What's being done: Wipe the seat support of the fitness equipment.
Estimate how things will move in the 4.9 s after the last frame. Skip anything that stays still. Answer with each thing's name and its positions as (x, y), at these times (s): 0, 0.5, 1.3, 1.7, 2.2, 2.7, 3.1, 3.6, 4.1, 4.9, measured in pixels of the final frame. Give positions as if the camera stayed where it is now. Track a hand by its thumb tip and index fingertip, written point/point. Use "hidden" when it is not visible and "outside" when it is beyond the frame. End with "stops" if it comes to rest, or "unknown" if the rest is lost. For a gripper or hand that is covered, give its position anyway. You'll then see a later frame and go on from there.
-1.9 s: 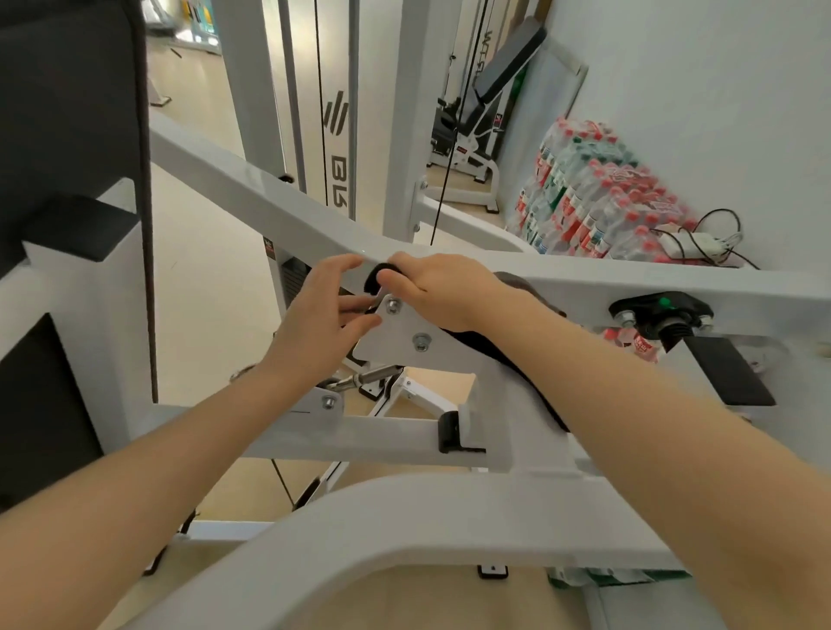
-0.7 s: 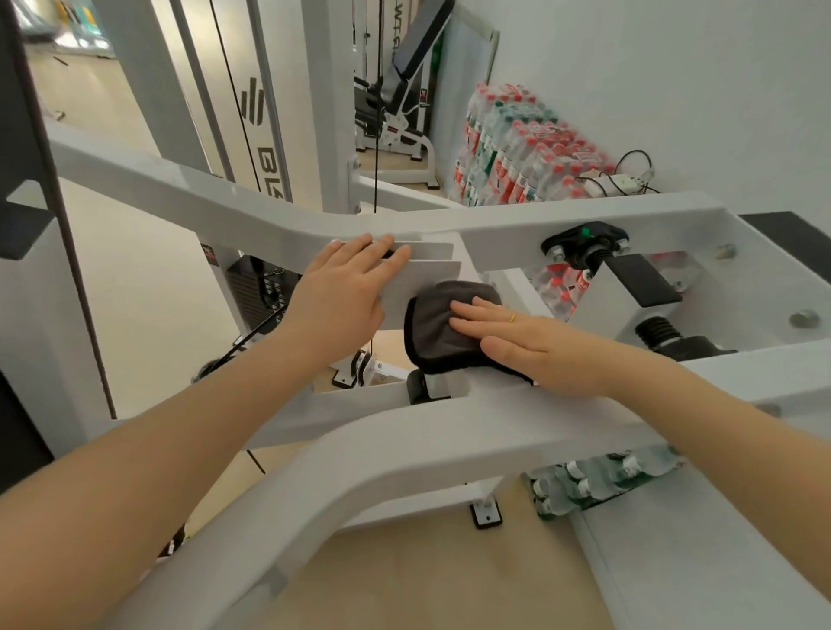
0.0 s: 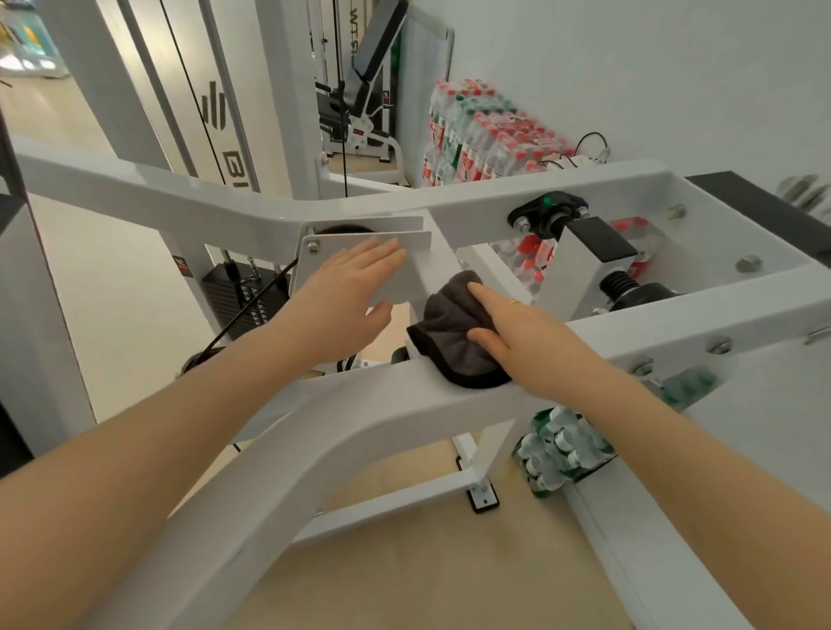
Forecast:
dark gray cleaning cloth: (461, 333) (488, 396) (573, 378) (702, 339) (807, 303) (779, 324) (759, 336) (494, 400) (547, 386) (556, 383)
left hand: (391, 291)/(408, 237) (445, 398)/(441, 363) (528, 405)/(527, 332) (601, 382)/(602, 328) (644, 367)/(642, 327) (642, 368)/(649, 322) (587, 402)/(602, 341) (365, 492)/(370, 415) (314, 512)/(323, 426) (388, 493)/(387, 413)
right hand: (465, 321)/(460, 279) (478, 333)/(470, 333) (546, 368)/(540, 326) (663, 339)/(654, 300) (800, 306)/(790, 271) (727, 341)/(760, 287) (701, 350)/(728, 294) (427, 463)/(440, 393) (485, 414)/(507, 361) (513, 404)/(525, 347)

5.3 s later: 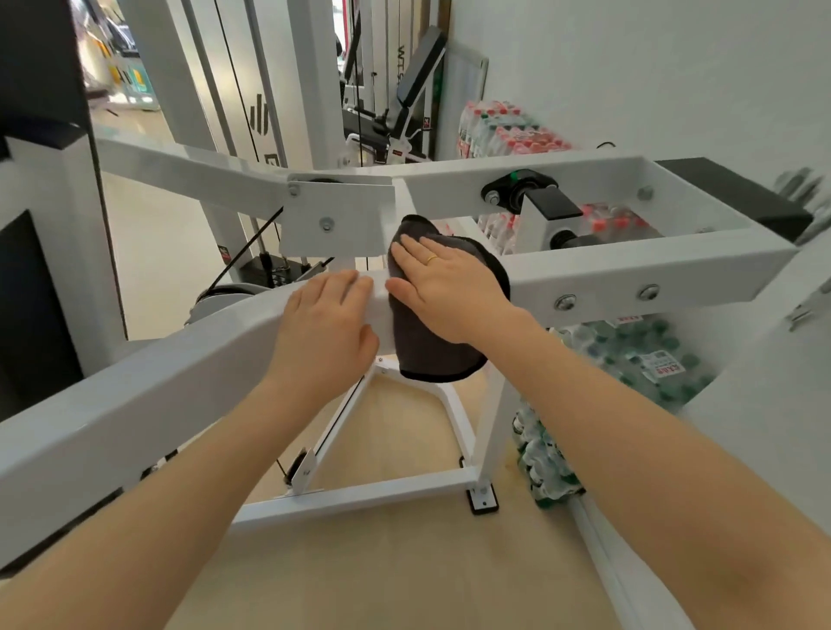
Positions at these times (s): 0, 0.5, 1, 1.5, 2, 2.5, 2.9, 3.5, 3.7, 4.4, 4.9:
dark gray cleaning cloth: (439, 305) (427, 311) (404, 256) (439, 298) (558, 347) (594, 423) (563, 361) (545, 315) (540, 314) (539, 298) (528, 332)
left hand: (359, 330)/(359, 288) (382, 289)/(383, 257) (376, 309)/(382, 248) (370, 304)/(363, 267) (475, 376)/(494, 365) (520, 389)/(529, 348) (500, 356)/(518, 322) (495, 328)/(519, 306) (488, 321)/(504, 299) (485, 346)/(493, 325) (488, 341)/(496, 324)
right hand: (388, 276)/(394, 234) (391, 250)/(407, 219) (383, 204)/(401, 189) (405, 269)/(416, 233) (567, 333)/(555, 330) (624, 390)/(612, 389) (598, 347)/(592, 340) (516, 311)/(536, 286) (508, 321)/(515, 290) (514, 311)/(515, 284) (505, 342)/(510, 317)

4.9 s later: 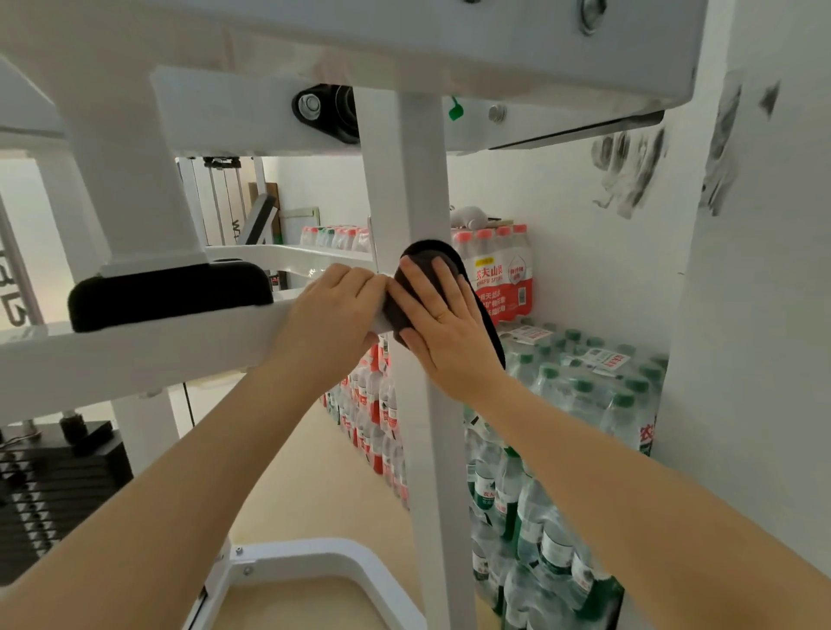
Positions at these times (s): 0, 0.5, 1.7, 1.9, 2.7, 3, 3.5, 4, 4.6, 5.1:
dark gray cleaning cloth: (435, 292) (439, 300) (445, 457) (440, 411) (462, 468) (459, 446) (449, 454) (453, 494) (472, 582) outside
left hand: (374, 330)/(378, 290) (357, 335)/(368, 295) (401, 425)/(409, 395) (396, 427)/(412, 408) (443, 475)/(415, 427) (450, 477)/(411, 428) (437, 476)/(411, 436) (450, 516)/(417, 491) (443, 564)/(423, 528) outside/(429, 594)
right hand: (404, 322)/(397, 281) (401, 323)/(410, 274) (415, 466)/(457, 431) (409, 408)/(461, 374) (443, 419)/(441, 401) (450, 419)/(436, 398) (448, 456)/(453, 413) (451, 496)/(451, 450) (460, 579)/(458, 534) outside/(455, 612)

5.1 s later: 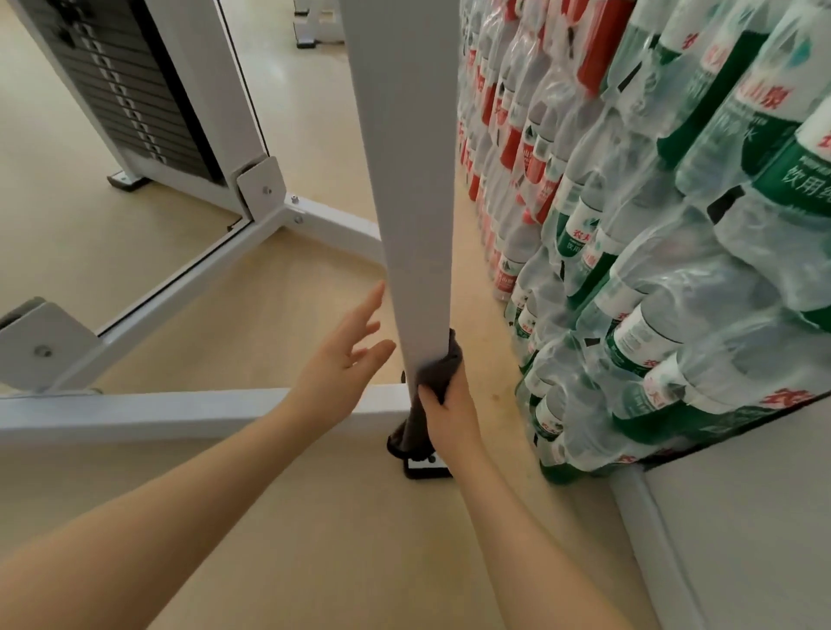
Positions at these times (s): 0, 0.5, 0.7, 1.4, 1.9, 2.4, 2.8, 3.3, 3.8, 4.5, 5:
dark gray cleaning cloth: (428, 396) (433, 359) (423, 417) (351, 369) (413, 352) (391, 302) (384, 278) (335, 105) outside outside outside
left hand: (387, 339)/(386, 281) (382, 356)/(403, 298) (381, 385)/(401, 324) (324, 416)/(351, 359) (348, 424)/(368, 383) (395, 425)/(406, 372) (384, 408)/(402, 347) (371, 314)/(367, 214) (362, 207)/(341, 30) (338, 77)/outside (371, 206)/(364, 83)
right hand: (418, 376)/(437, 332) (428, 368)/(441, 290) (423, 411)/(437, 375) (383, 370)/(359, 334) (367, 374)/(373, 347) (381, 341)/(403, 336) (364, 317)/(376, 304) (337, 154)/(354, 160) outside outside outside

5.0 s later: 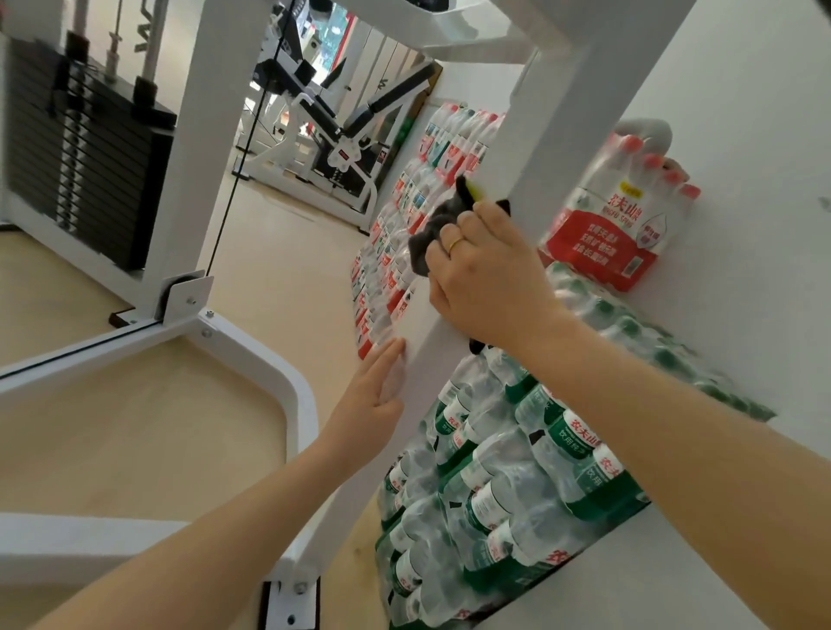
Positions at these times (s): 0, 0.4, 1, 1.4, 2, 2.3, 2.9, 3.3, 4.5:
dark gray cleaning cloth: (445, 234) (401, 324) (336, 446) (320, 482) (293, 530) (281, 532) (196, 596) (185, 593) (235, 553)
left hand: (388, 398)/(404, 335) (347, 458)/(379, 397) (249, 517)/(279, 466) (196, 547)/(229, 504) (157, 576)/(207, 523) (159, 576)/(205, 522) (223, 553)/(234, 538) (185, 567)/(178, 569) (136, 557)/(167, 511)
right hand: (437, 265)/(457, 264) (409, 354)/(418, 350) (350, 477)/(350, 467) (321, 527)/(322, 503) (273, 552)/(279, 520) (270, 565)/(260, 526) (206, 572)/(240, 510) (200, 566)/(211, 563) (209, 538)/(225, 511)

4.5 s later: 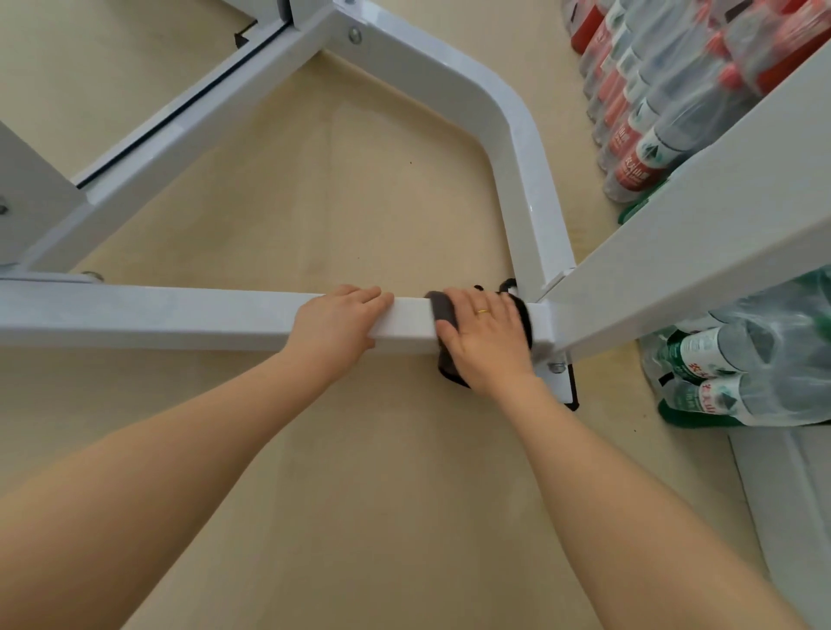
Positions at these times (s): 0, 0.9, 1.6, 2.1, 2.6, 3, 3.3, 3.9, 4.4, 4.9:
dark gray cleaning cloth: (475, 333) (435, 324) (462, 334) (387, 322) (385, 323) (497, 334) (434, 324) (376, 319) (342, 323) (202, 319)
left hand: (370, 334)/(386, 285) (378, 331)/(387, 283) (373, 334)/(381, 290) (323, 347)/(333, 279) (270, 328)/(289, 284) (258, 332)/(288, 283) (248, 334)/(270, 282) (193, 351)/(212, 291) (153, 373)/(154, 302) (71, 371)/(94, 295)
right hand: (442, 316)/(450, 284) (399, 360)/(406, 294) (443, 339)/(436, 280) (363, 343)/(344, 283) (357, 336)/(344, 275) (468, 341)/(471, 283) (399, 330)/(390, 275) (321, 340)/(335, 284) (311, 338)/(300, 278) (168, 332)/(149, 271)

